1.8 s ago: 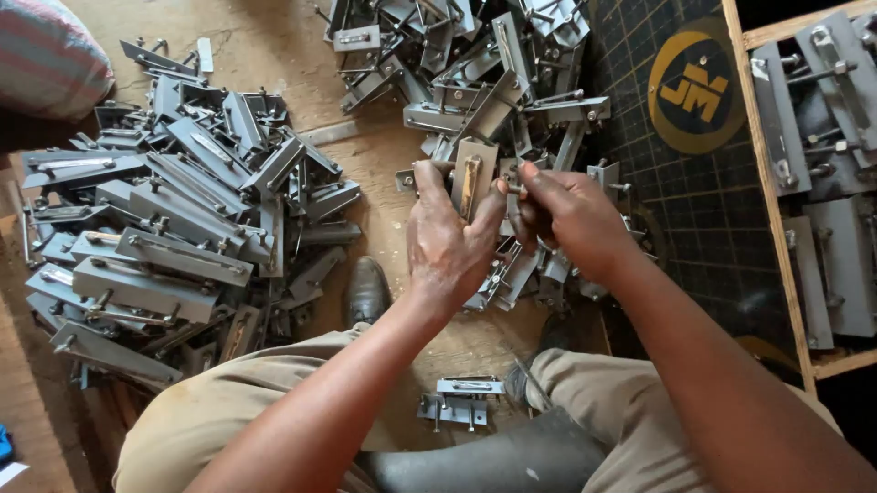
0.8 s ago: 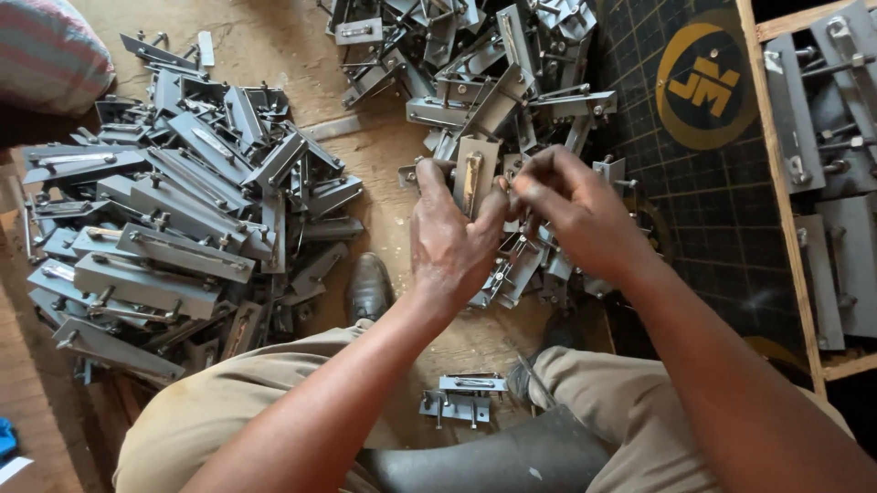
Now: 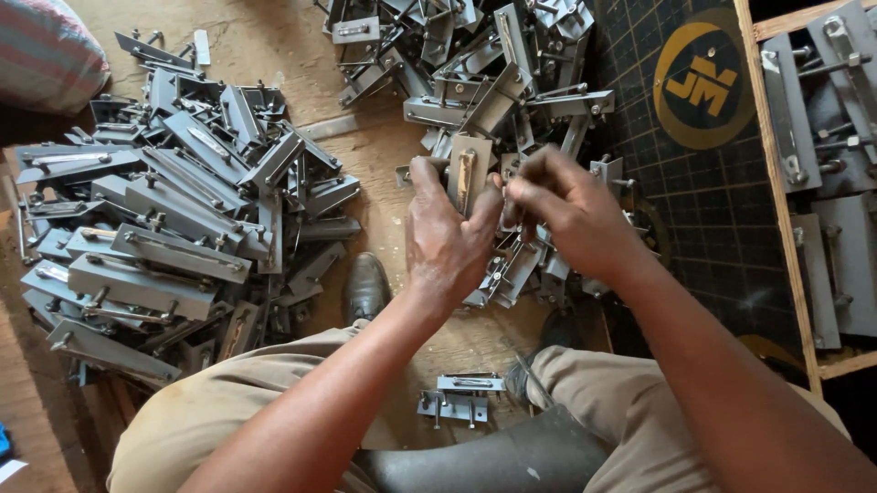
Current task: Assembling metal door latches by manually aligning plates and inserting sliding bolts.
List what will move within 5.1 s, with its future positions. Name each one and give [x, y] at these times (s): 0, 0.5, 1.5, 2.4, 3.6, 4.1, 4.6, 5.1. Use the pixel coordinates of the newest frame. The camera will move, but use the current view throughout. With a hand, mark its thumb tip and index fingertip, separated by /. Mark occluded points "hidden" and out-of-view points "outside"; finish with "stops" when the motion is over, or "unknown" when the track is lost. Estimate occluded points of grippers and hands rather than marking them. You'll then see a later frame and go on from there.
grey metal door latch with bolts: [466, 189] [471, 191] [428, 178] [426, 173] [427, 176] [431, 179] [425, 175] [432, 178]
left hand: [493, 158]/[457, 162] [501, 173]/[453, 161] [462, 156]/[417, 171] [454, 143]/[414, 169] [451, 153]/[406, 165] [458, 158]/[399, 161] [454, 151]/[414, 166] [463, 158]/[425, 167]
right hand: [510, 181]/[508, 192] [533, 167]/[514, 202] [491, 217]/[502, 240] [486, 240]/[498, 220] [489, 226]/[494, 230] [489, 214]/[508, 241] [485, 240]/[489, 218] [483, 215]/[504, 245]

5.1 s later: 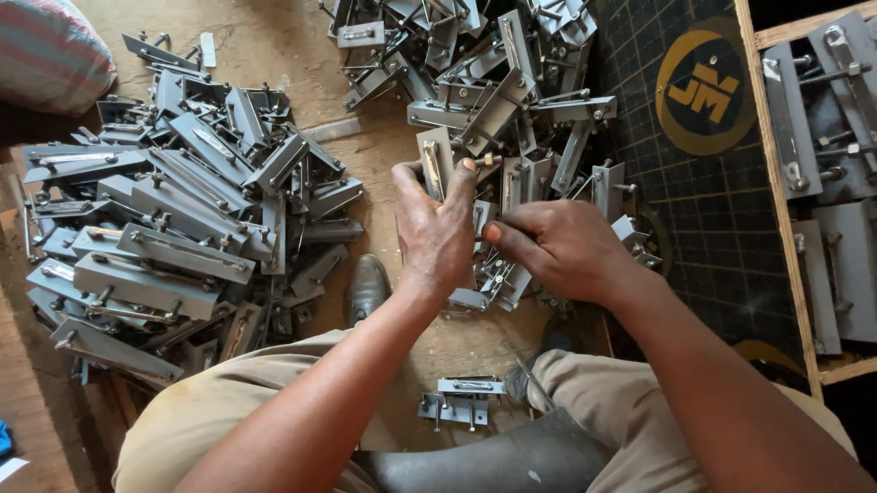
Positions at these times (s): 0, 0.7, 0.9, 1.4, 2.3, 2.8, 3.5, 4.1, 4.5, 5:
grey metal door latch with bolts: [438, 182] [476, 228] [482, 233] [468, 219] [491, 254] [502, 260] [453, 201] [457, 170] [384, 209] outside
left hand: [470, 164]/[431, 172] [490, 174]/[485, 203] [499, 179]/[488, 207] [489, 164]/[479, 193] [483, 182]/[469, 213] [468, 179]/[484, 217] [466, 162]/[427, 188] [451, 155]/[430, 165] [225, 165]/[299, 114] [45, 288]/[45, 282]
right hand: [490, 220]/[510, 249] [480, 227]/[495, 163] [488, 216]/[502, 177] [482, 210]/[500, 140] [503, 189]/[514, 212] [501, 187]/[518, 210] [467, 204]/[477, 168] [463, 242]/[453, 205] [327, 240]/[330, 217] outside

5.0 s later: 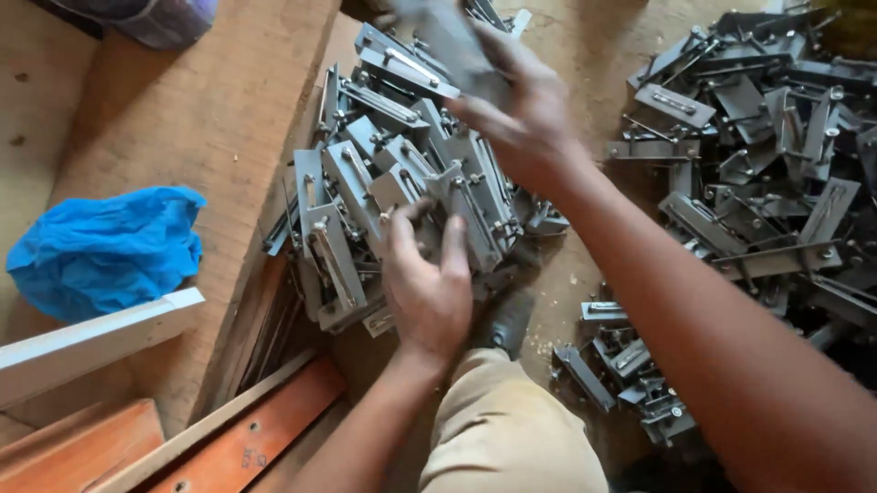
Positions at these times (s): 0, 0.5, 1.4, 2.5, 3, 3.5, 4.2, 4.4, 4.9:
grey metal door latch with bolts: [452, 48] [383, 89] stops
grey metal door latch with bolts: [584, 377] [584, 377] [584, 377] hidden [712, 338] outside [843, 409] [842, 404] [827, 385]
left hand: [454, 219]/[435, 204] [503, 241]/[485, 223] outside outside/[874, 323] [864, 301]/[748, 288] outside outside outside outside
right hand: [446, 103]/[471, 22] [420, 112]/[427, 69] [806, 426]/[810, 407] [555, 371]/[560, 357] [747, 371]/[737, 345] outside outside outside outside

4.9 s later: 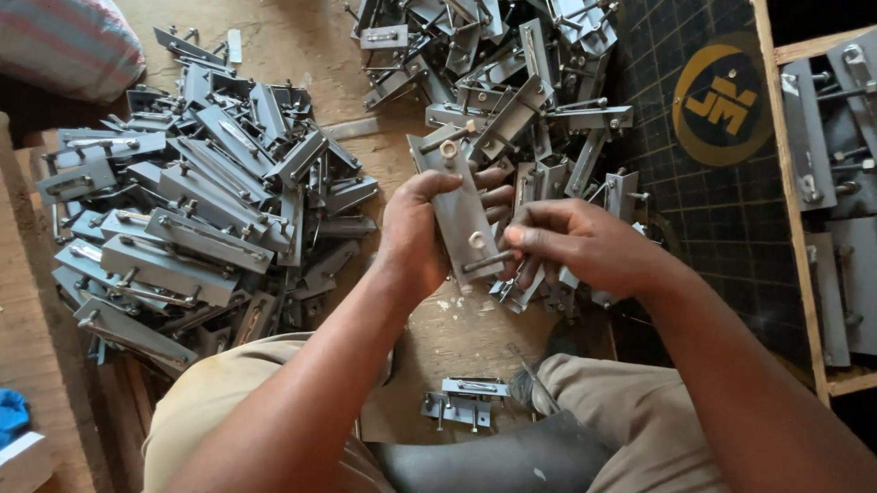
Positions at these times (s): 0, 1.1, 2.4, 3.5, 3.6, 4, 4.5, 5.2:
grey metal door latch with bolts: [459, 210] [490, 228] [494, 232] [500, 234] [503, 237] [500, 240] [501, 239] [494, 231]
left hand: [464, 188]/[488, 167] [503, 218]/[508, 207] [499, 215]/[504, 206] [497, 225]/[505, 213] [498, 230]/[507, 221] [499, 229]/[505, 223] [502, 230]/[509, 222] [497, 225]/[506, 215]
right hand: [505, 232]/[510, 255] [544, 157]/[517, 224] [527, 177]/[519, 201] [532, 174]/[516, 212] [540, 172]/[516, 210] [536, 177]/[536, 226] [532, 171]/[523, 223] [519, 186]/[521, 202]

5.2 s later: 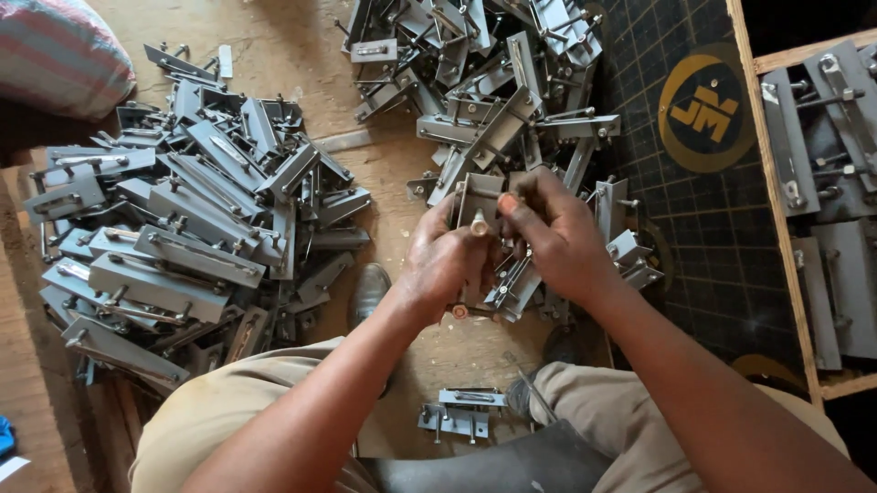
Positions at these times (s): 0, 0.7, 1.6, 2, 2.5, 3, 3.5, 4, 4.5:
grey metal door latch with bolts: [476, 241] [417, 216] [426, 218] stops
left hand: [485, 232]/[494, 222] [423, 191]/[420, 180] [432, 195]/[434, 179] [436, 195]/[436, 181] [430, 194]/[431, 179] [436, 193]/[437, 179] stops
right hand: [507, 193]/[509, 209] [474, 267]/[475, 256] [465, 248]/[490, 282] [466, 254]/[493, 286] [462, 282]/[477, 259] [465, 256]/[493, 284] [458, 267]/[494, 280] [464, 267]/[471, 271] [462, 257]/[491, 280]

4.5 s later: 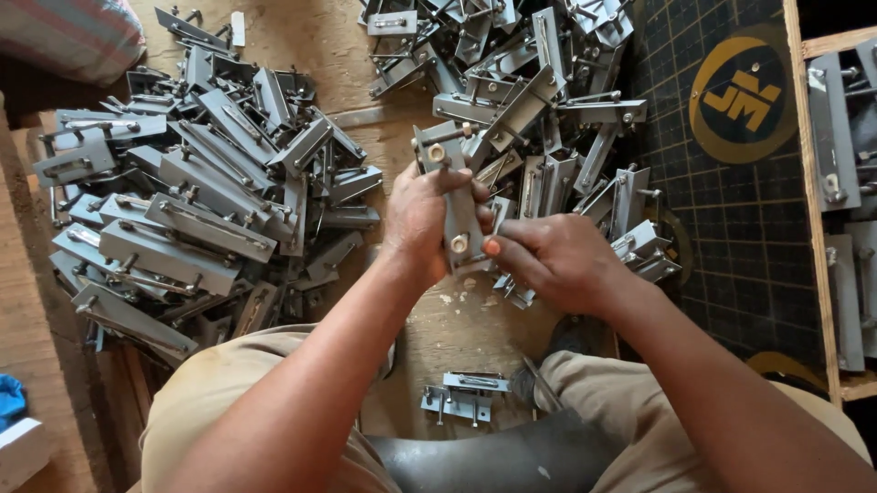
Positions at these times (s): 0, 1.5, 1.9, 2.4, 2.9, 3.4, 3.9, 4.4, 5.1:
grey metal door latch with bolts: [454, 200] [473, 189] [474, 188] [478, 192] [475, 191] [479, 194] [439, 186] [436, 185] [436, 192]
left hand: [465, 174]/[464, 163] [504, 187]/[469, 159] [500, 185]/[467, 159] [507, 188]/[472, 158] [504, 190]/[470, 161] [507, 198]/[478, 172] [465, 163]/[415, 159] [467, 166]/[434, 176] [478, 155]/[452, 168]
right hand: [487, 240]/[514, 266] [522, 179]/[517, 185] [517, 187]/[521, 186] [540, 172]/[520, 231] [522, 190]/[525, 187] [536, 170]/[517, 220] [491, 261]/[506, 236] [488, 244]/[503, 240] [491, 245]/[499, 231]

